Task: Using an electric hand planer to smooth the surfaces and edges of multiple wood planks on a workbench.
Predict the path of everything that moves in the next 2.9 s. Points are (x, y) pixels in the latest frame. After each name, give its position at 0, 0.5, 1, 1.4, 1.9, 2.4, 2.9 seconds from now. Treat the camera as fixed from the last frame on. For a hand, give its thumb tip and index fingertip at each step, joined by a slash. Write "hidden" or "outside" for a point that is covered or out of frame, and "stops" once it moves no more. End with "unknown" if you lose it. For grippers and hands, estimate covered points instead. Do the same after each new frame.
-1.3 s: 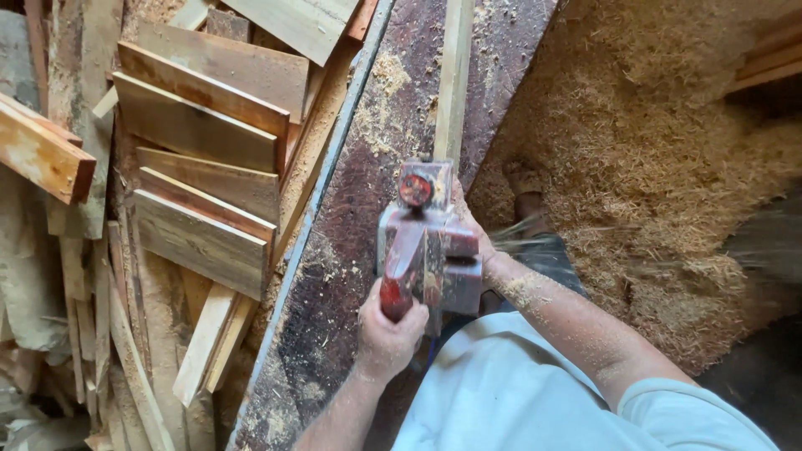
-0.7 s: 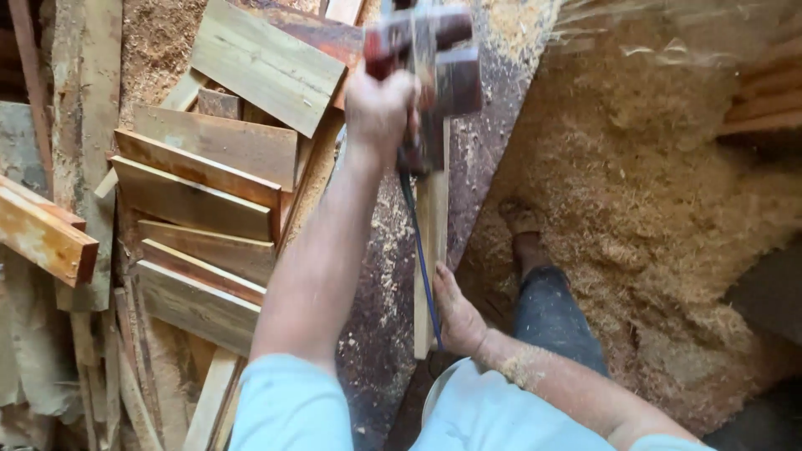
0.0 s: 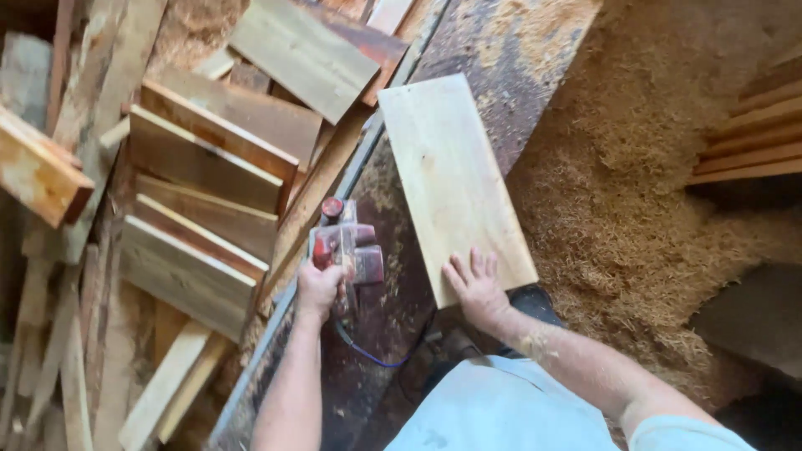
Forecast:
red and silver electric hand planer: (343, 251) (350, 300) (337, 308) (325, 317) stops
pale wide wood plank: (454, 188) (451, 189) (436, 204) (215, 304) (98, 421) (81, 331) (126, 333)
left hand: (344, 272)/(342, 271) (347, 333)/(337, 321) (325, 347)/(306, 341) (261, 397)/(272, 345) (153, 431)/(152, 426) (130, 338)/(131, 340) (280, 393)/(278, 390)
right hand: (463, 294)/(443, 267) (495, 239)/(528, 218) (489, 229)/(506, 245) (344, 304)/(361, 326) (363, 292)/(386, 277) (542, 303)/(567, 298) (337, 344)/(347, 335)

